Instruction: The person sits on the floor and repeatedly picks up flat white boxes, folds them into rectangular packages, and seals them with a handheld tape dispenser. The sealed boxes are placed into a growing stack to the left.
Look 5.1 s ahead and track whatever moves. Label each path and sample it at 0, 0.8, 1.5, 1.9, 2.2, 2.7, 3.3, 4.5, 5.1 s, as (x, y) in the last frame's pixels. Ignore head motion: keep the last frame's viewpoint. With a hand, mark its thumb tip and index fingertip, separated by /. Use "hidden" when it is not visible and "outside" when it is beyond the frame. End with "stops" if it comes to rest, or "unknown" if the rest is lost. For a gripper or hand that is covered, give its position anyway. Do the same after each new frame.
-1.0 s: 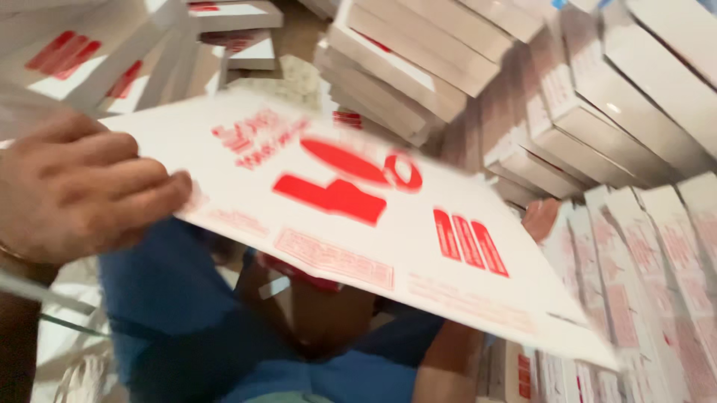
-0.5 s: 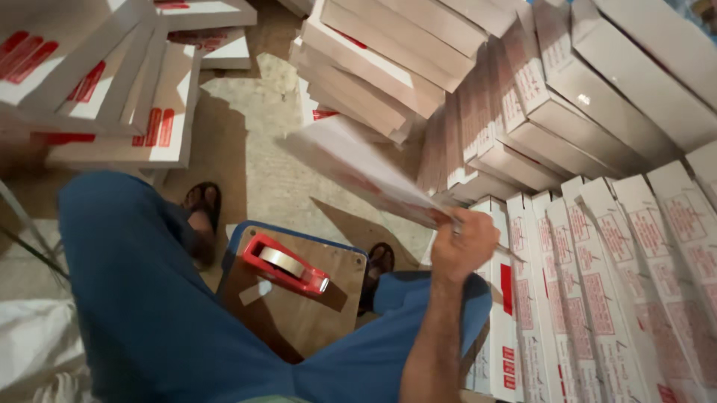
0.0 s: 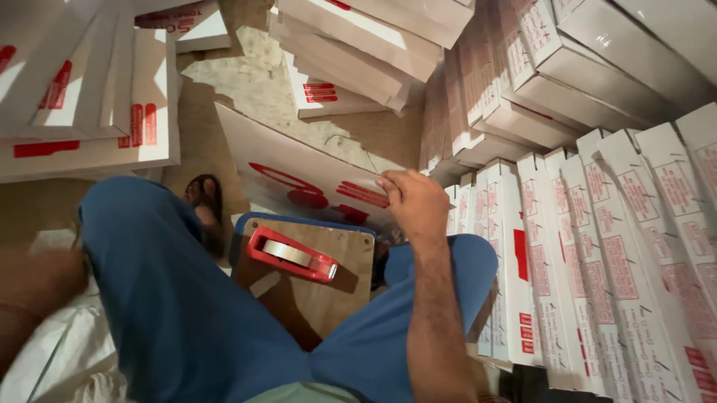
white cardboard box with red print: (314, 182) (311, 186) (300, 179) (284, 181) (292, 183) (300, 171) (303, 174) (315, 172) (317, 182)
left hand: (102, 180)/(86, 156) (342, 184)/(365, 161) (351, 193)/(363, 180) (360, 215)/(364, 209) (369, 236)/(375, 230) (410, 228)/(407, 224) (263, 88)/(216, 66) (254, 137)/(229, 127) (228, 123)/(229, 117)
right hand: (380, 178)/(386, 175) (384, 180)/(386, 167) (382, 162)/(387, 157) (357, 173)/(368, 174) (334, 160)/(356, 158) (329, 153)/(353, 151) (328, 148)/(350, 150) (411, 171)/(438, 153) (419, 171)/(428, 158)

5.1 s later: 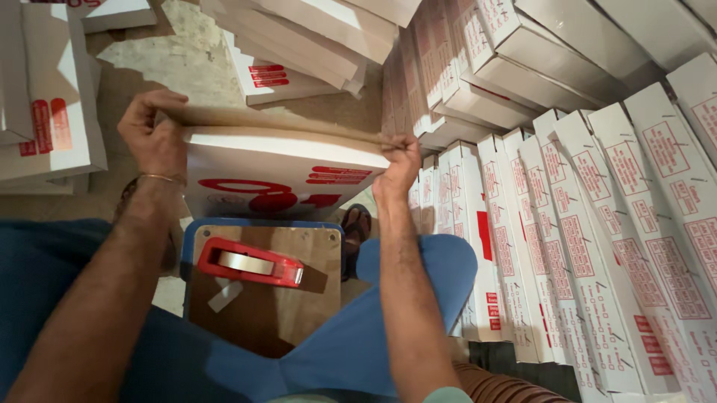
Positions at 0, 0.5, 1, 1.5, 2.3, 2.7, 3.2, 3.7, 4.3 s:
white cardboard box with red print: (282, 168) (286, 170) (266, 172) (257, 171) (268, 167) (274, 173) (263, 130) (255, 128) (270, 139)
left hand: (172, 107)/(172, 100) (214, 132)/(202, 125) (319, 185)/(348, 152) (311, 173)/(329, 133) (311, 159)/(336, 133) (317, 165)/(346, 157) (238, 168)/(220, 103) (227, 161)/(215, 118) (236, 169)/(227, 133)
right hand: (389, 150)/(398, 136) (414, 131)/(391, 145) (351, 180)/(360, 180) (291, 261)/(291, 261) (342, 169)/(342, 178) (343, 170)/(338, 179) (296, 253)/(294, 250) (327, 251)/(337, 248) (270, 165)/(274, 168)

